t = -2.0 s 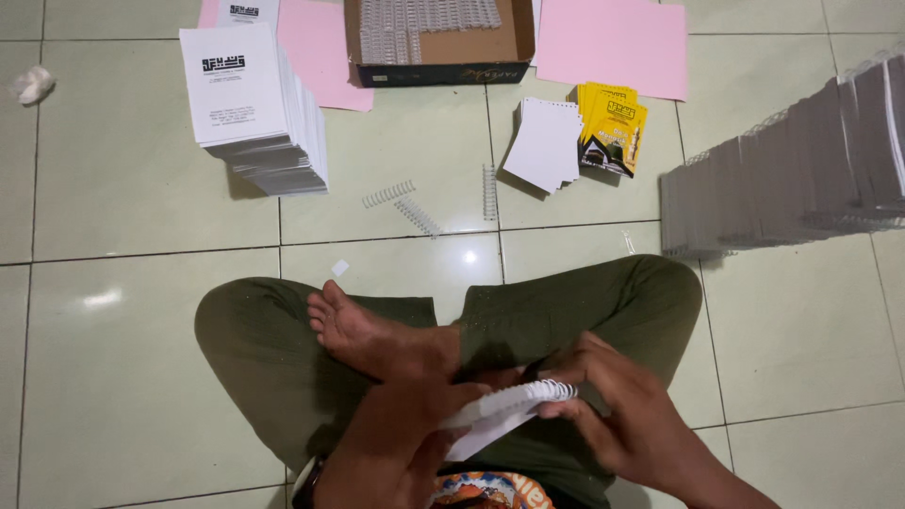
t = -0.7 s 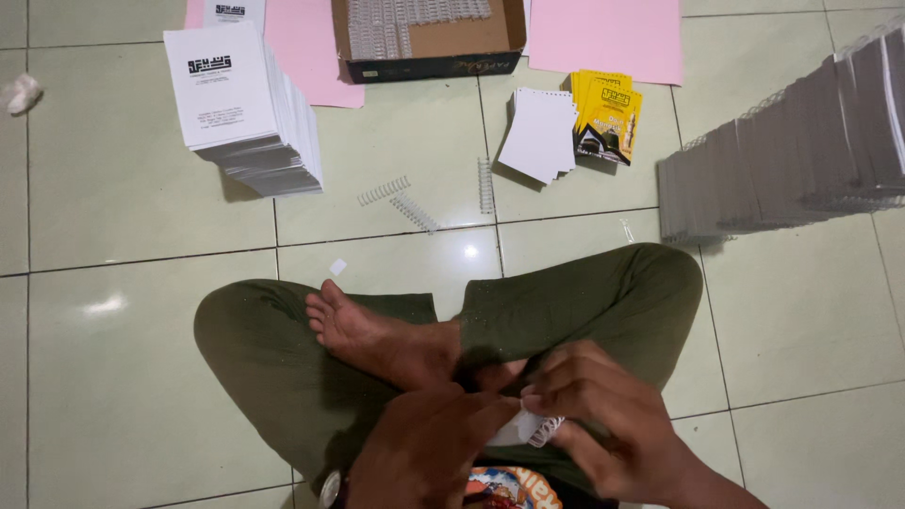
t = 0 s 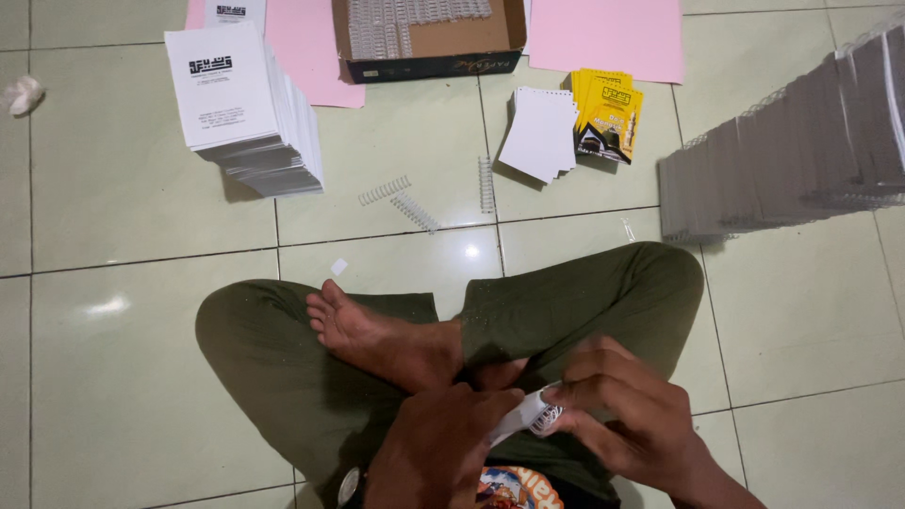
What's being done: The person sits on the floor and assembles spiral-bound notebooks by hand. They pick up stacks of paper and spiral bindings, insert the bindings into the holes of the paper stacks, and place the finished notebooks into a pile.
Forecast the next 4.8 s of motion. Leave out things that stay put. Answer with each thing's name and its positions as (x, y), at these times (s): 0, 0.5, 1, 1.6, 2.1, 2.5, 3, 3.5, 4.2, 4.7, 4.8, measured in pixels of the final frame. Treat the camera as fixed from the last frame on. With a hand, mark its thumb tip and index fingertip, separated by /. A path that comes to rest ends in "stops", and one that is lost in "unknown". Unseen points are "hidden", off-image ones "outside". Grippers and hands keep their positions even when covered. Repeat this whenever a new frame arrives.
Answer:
white spiral-bound notebook: (523, 417) (538, 430) (538, 440) (523, 435) (520, 435) (530, 430) (523, 428) (526, 423) (512, 413) stops
left hand: (511, 477)/(522, 401) (508, 464)/(515, 413) (487, 463)/(509, 426) (471, 471)/(498, 417) (472, 475)/(498, 421) (485, 471)/(510, 425) (488, 436)/(521, 393) (516, 438)/(534, 412) (486, 425)/(532, 368) (483, 426)/(526, 371) (486, 427)/(515, 380)
right hand: (548, 424)/(552, 397) (563, 436)/(556, 387) (575, 435)/(570, 402) (574, 421)/(580, 406) (561, 433)/(576, 420) (557, 436)/(552, 390) (544, 421)/(522, 382) (537, 412)/(536, 393) (546, 401)/(536, 377) (544, 415)/(549, 401) (543, 413)/(555, 397)

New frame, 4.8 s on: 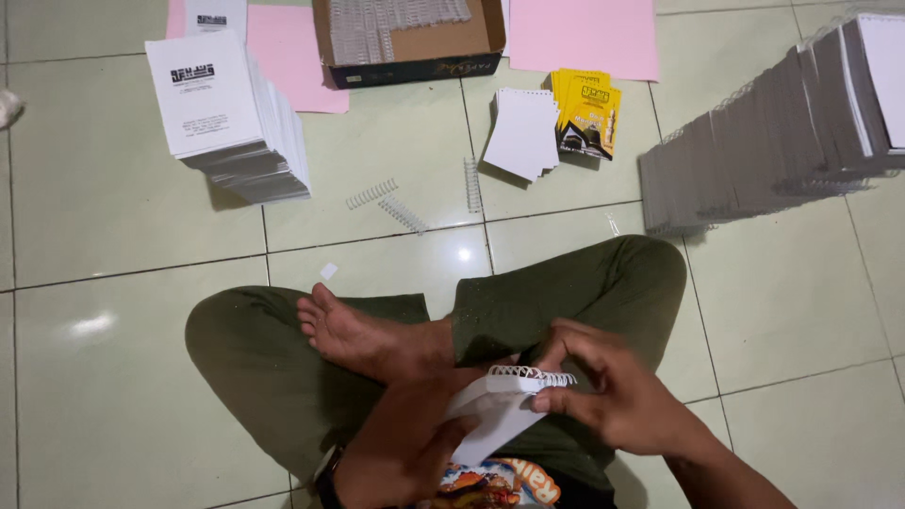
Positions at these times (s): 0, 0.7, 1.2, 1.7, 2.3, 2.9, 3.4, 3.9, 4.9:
white spiral-bound notebook: (498, 407) (499, 405) (515, 390) (550, 358) (826, 245) outside outside outside outside
left hand: (472, 416)/(500, 370) (482, 410)/(508, 375) (490, 400)/(505, 369) (520, 366)/(520, 339) (577, 334)/(576, 317) (539, 318)/(533, 299) (540, 318)/(538, 298) (540, 320)/(537, 301) (836, 114)/(773, 93)
right hand: (528, 401)/(539, 385) (514, 389)/(516, 376) (550, 376)/(542, 360) (598, 343)/(596, 315) (854, 254)/(857, 243) outside outside outside outside

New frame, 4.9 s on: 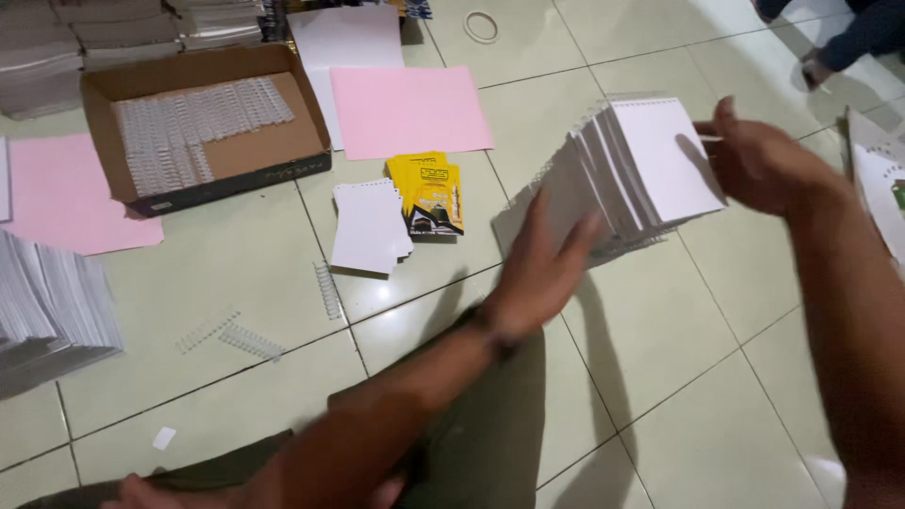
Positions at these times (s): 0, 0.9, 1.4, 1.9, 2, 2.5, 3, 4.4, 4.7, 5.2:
left hand: (591, 220)/(553, 189) (549, 319)/(509, 259) (355, 467)/(360, 428) outside outside outside outside outside outside outside

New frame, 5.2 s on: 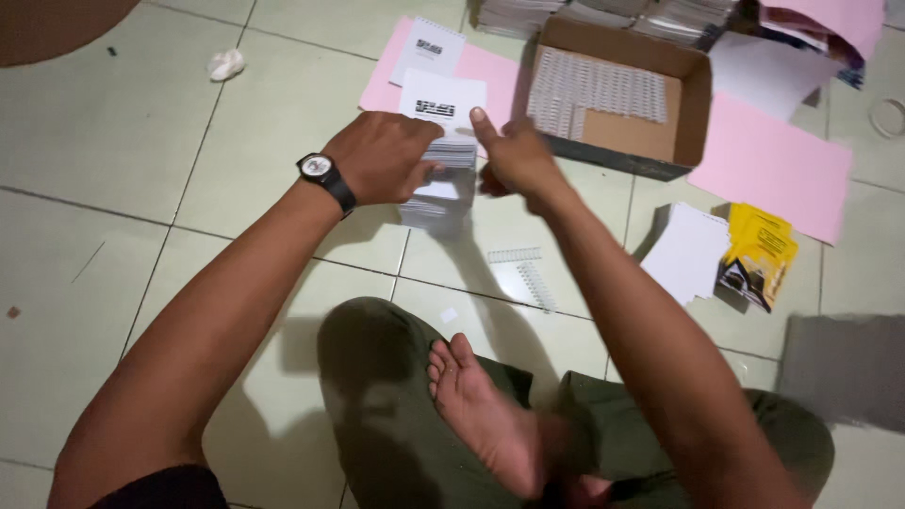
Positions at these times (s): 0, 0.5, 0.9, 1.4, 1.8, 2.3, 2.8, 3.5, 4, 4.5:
block of punched white pages with black logo: (440, 122) (439, 124) (440, 129) (612, 260) (634, 328) (630, 334) stops
left hand: (432, 167)/(436, 137) (452, 207)/(452, 189) (429, 217)/(439, 189) (504, 245)/(502, 201) (619, 337)/(602, 293) (615, 348)/(608, 302) (612, 349)/(603, 304) (607, 349)/(606, 310) (603, 347)/(602, 306) (605, 345)/(600, 306)
right hand: (476, 103)/(498, 128) (454, 126)/(483, 132) (458, 129)/(484, 135) (641, 269)/(635, 237) (645, 350)/(658, 319) (628, 349)/(632, 339) (632, 357)/(639, 340) (629, 365)/(684, 326) (627, 353)/(660, 322) (625, 353)/(650, 326)

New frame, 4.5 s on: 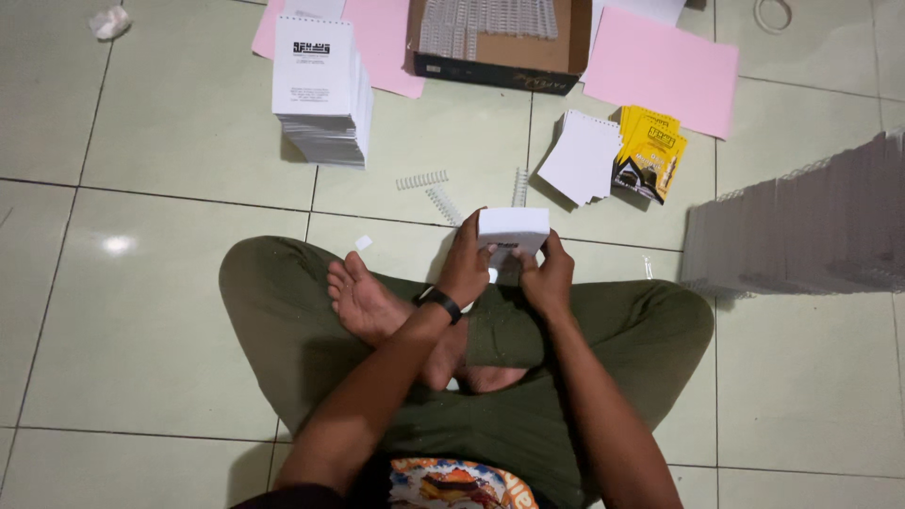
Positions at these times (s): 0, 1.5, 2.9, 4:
block of punched white pages with black logo: (513, 235) (292, 274) (301, 274) (383, 231)
white wire spiral binding: (520, 187) (520, 187) (518, 186) (505, 122)
left hand: (492, 245)/(484, 209) (270, 280)/(255, 257) (275, 277)/(264, 254) (379, 246)/(349, 218)
right hand: (517, 253)/(536, 225) (450, 153)/(445, 135) (500, 197)/(518, 187) (427, 257)/(436, 180)

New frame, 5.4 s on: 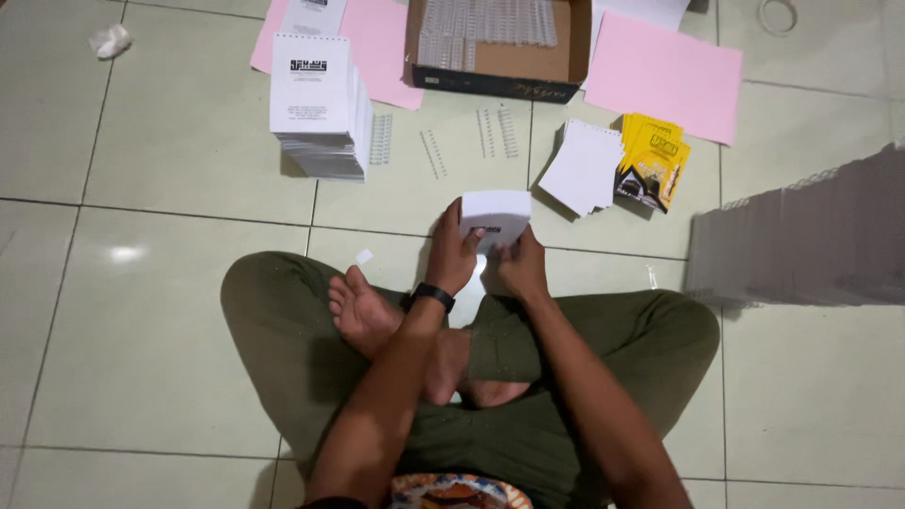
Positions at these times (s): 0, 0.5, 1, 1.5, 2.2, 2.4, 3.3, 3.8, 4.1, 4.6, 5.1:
block of punched white pages with black logo: (495, 221) (480, 236) (485, 232) (483, 239) stops
left hand: (480, 228)/(463, 197) (488, 286)/(485, 232) (482, 262)/(480, 254) (483, 252)/(473, 245) (485, 252)/(470, 243) (487, 254)/(472, 239) (488, 251)/(480, 238) stops
right hand: (499, 244)/(506, 231) (496, 248)/(499, 252) (524, 221)/(506, 242) (524, 222)/(506, 247) (520, 227)/(508, 250) stops

